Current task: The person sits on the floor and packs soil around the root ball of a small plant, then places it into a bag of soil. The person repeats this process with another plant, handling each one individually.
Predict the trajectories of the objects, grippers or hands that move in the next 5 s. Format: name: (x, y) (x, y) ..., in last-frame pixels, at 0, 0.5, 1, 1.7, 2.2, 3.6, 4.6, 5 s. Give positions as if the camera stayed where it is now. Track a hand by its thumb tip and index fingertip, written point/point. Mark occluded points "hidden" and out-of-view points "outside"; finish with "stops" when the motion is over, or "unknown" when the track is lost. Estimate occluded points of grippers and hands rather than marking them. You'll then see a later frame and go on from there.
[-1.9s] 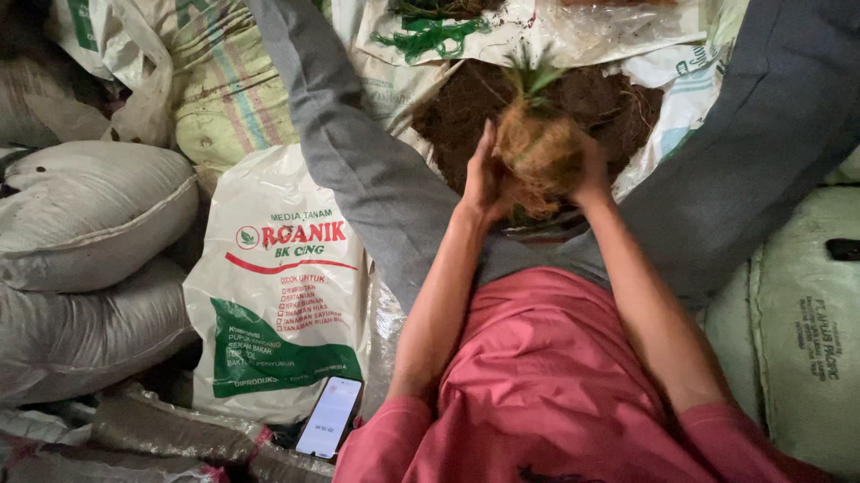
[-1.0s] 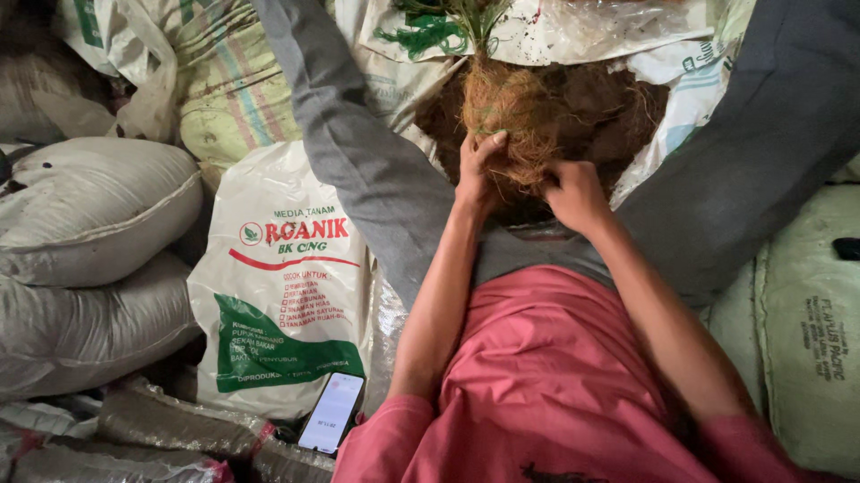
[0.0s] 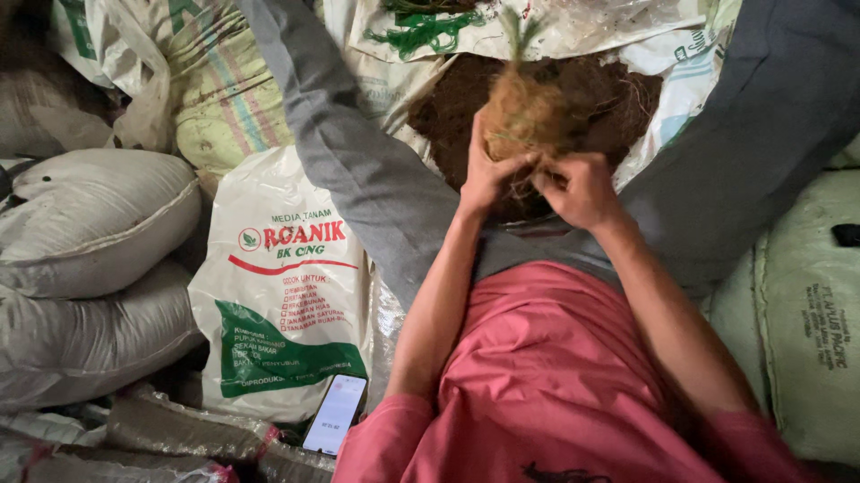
small plant with coir-wrapped root ball: (525, 115) (517, 114) (542, 131) (549, 130) (545, 142) (504, 121) (531, 138) (548, 141)
left hand: (533, 156)/(503, 103) (522, 156)/(495, 102) (516, 169)/(513, 123) (543, 160)/(531, 108) (520, 160)/(521, 112) (498, 119)/(487, 97) (527, 142)/(523, 120) (526, 145)/(519, 111)
right hand: (536, 176)/(541, 171) (549, 153)/(555, 153) (569, 94)/(577, 92) (564, 112)/(575, 114) (599, 100)/(596, 98) (527, 179)/(529, 169) (550, 126)/(557, 126) (564, 111)/(575, 109)

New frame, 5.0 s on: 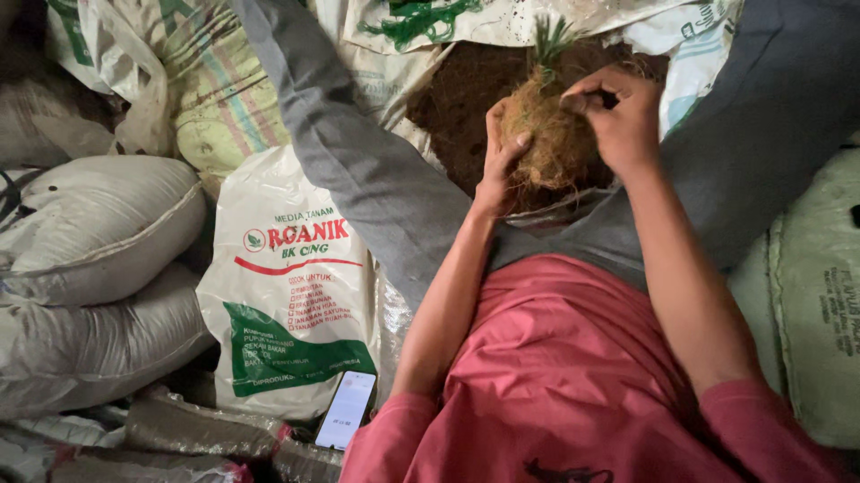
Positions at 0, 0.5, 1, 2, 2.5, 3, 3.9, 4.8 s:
small plant with coir-wrapped root ball: (546, 130) (537, 133) (518, 136) (449, 110) (514, 136) (467, 121) (511, 150) (502, 139)
left hand: (523, 136)/(515, 101) (532, 136)/(527, 103) (480, 131)/(502, 97) (424, 119)/(409, 97) (475, 130)/(486, 102) (440, 121)/(438, 88) (478, 127)/(497, 121) (466, 120)/(481, 112)
right hand: (560, 99)/(571, 96) (548, 111)/(558, 110) (555, 118)/(549, 121) (624, 83)/(622, 91) (533, 137)/(527, 118) (584, 103)/(580, 98) (564, 121)/(564, 121) (587, 103)/(597, 101)

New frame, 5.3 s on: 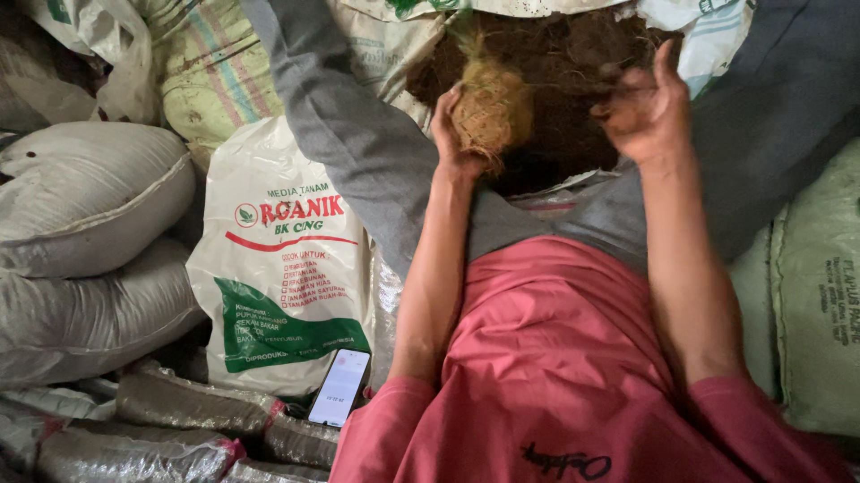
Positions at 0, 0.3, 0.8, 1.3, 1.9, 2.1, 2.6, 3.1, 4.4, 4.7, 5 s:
small plant with coir-wrapped root ball: (490, 107) (524, 120) (519, 120) (559, 129) (557, 113) (537, 103) (539, 107) (531, 96) (517, 95) (541, 114) (552, 141)
left hand: (454, 91)/(478, 81) (493, 104)/(504, 78) (488, 108)/(514, 76) (534, 128)/(549, 89) (557, 111)/(542, 82) (525, 96)/(518, 68) (527, 105)/(521, 71) (512, 90)/(479, 58) (523, 104)/(503, 63) (545, 140)/(534, 82) (544, 163)/(556, 115)
right hand: (665, 50)/(636, 86) (616, 72)/(620, 53) (592, 95)/(584, 97) (594, 82)/(616, 86) (593, 83)/(595, 83) (597, 83)/(602, 85) (594, 72)/(600, 76) (573, 98)/(556, 93) (590, 82)/(594, 85) (606, 81)/(600, 76) (601, 99)/(600, 87)

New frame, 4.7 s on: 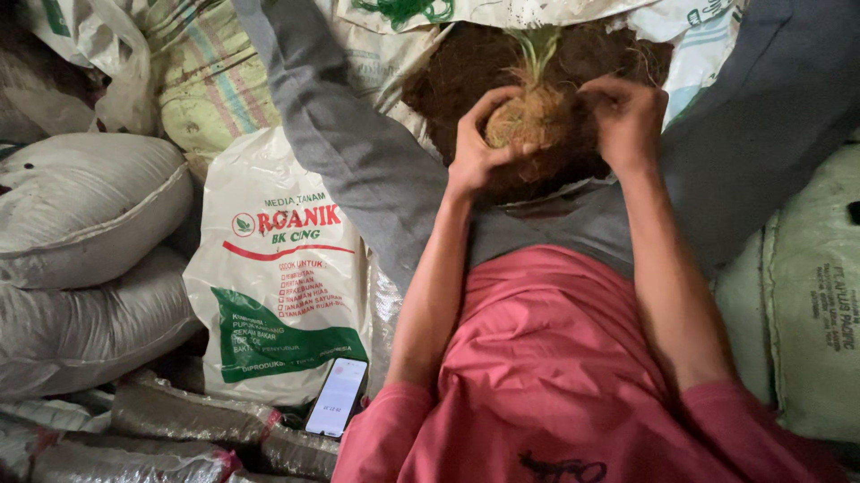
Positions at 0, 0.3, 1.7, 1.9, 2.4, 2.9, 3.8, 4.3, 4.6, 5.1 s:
small plant with coir-wrapped root ball: (529, 123) (540, 150) (525, 126) (521, 126) (537, 160) (542, 156) (531, 149) (531, 174) (536, 162) (510, 125)
left hand: (533, 148)/(522, 93) (533, 171)/(544, 124) (527, 129)/(507, 101) (518, 123)/(508, 98) (535, 178)/(547, 137) (545, 177)/(557, 141) (523, 150)/(526, 123) (532, 180)/(547, 149) (538, 169)/(534, 139) (499, 115)/(491, 90)
right hand: (591, 92)/(585, 87) (587, 109)/(586, 97) (546, 115)/(557, 116) (556, 114)/(561, 112) (580, 133)/(577, 125) (555, 127)/(561, 128) (564, 122)/(564, 111) (562, 129)/(562, 129) (539, 127)/(549, 121) (542, 100)/(549, 97)

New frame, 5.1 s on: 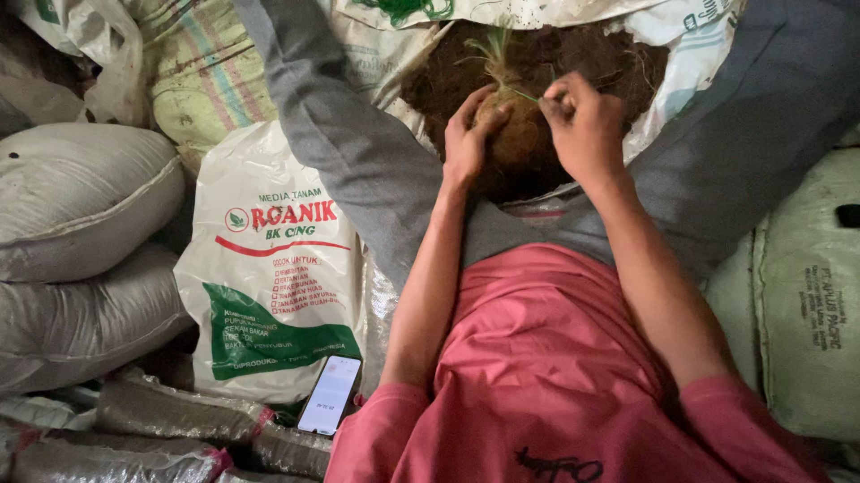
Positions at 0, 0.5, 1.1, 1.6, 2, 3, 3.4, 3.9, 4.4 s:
small plant with coir-wrapped root ball: (512, 125) (523, 109) (503, 118) (525, 137) (540, 162) (525, 139) (522, 115) (526, 120) (545, 114)
left hand: (501, 114)/(494, 89) (507, 114)/(492, 78) (508, 105)/(487, 88) (538, 163)/(534, 111) (539, 192)/(552, 140) (533, 139)/(532, 101) (533, 127)/(517, 90) (543, 129)/(526, 90) (517, 100)/(522, 91)
right hand: (545, 101)/(552, 98) (553, 106)/(539, 104) (552, 124)/(553, 123) (572, 120)/(578, 115) (582, 130)/(579, 122) (533, 119)/(543, 122) (540, 119)/(549, 117) (558, 114)/(566, 95) (534, 130)/(569, 95)

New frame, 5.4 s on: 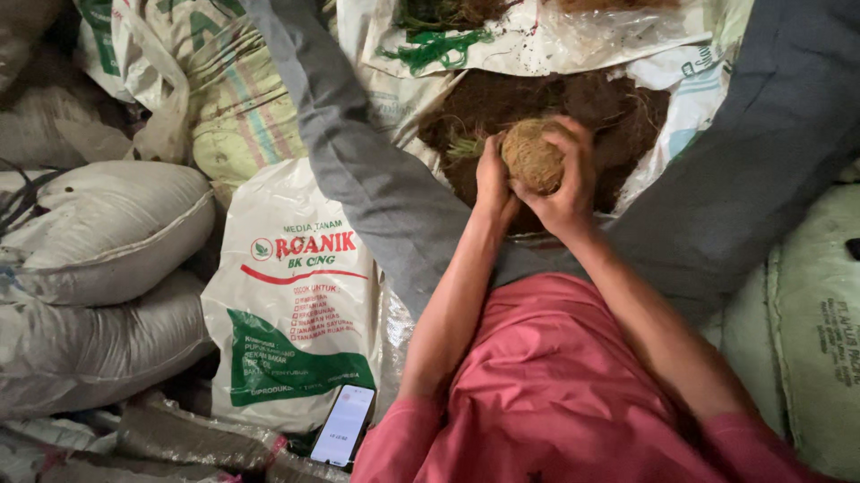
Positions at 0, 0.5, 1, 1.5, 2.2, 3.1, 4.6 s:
small plant with coir-wrapped root ball: (532, 154) (532, 161) (541, 166) (549, 172) (556, 176) (531, 183) outside
left hand: (496, 135)/(519, 124) (489, 128)/(531, 119) (503, 141)/(542, 126) (507, 152)/(530, 145) (525, 152)/(548, 137) (508, 145)/(536, 139) (523, 14)/outside
right hand: (508, 184)/(550, 136) (512, 195)/(556, 136) (528, 180)/(565, 134) (549, 168)/(567, 137) (550, 165)/(574, 136) (551, 151)/(548, 139) (536, 4)/outside

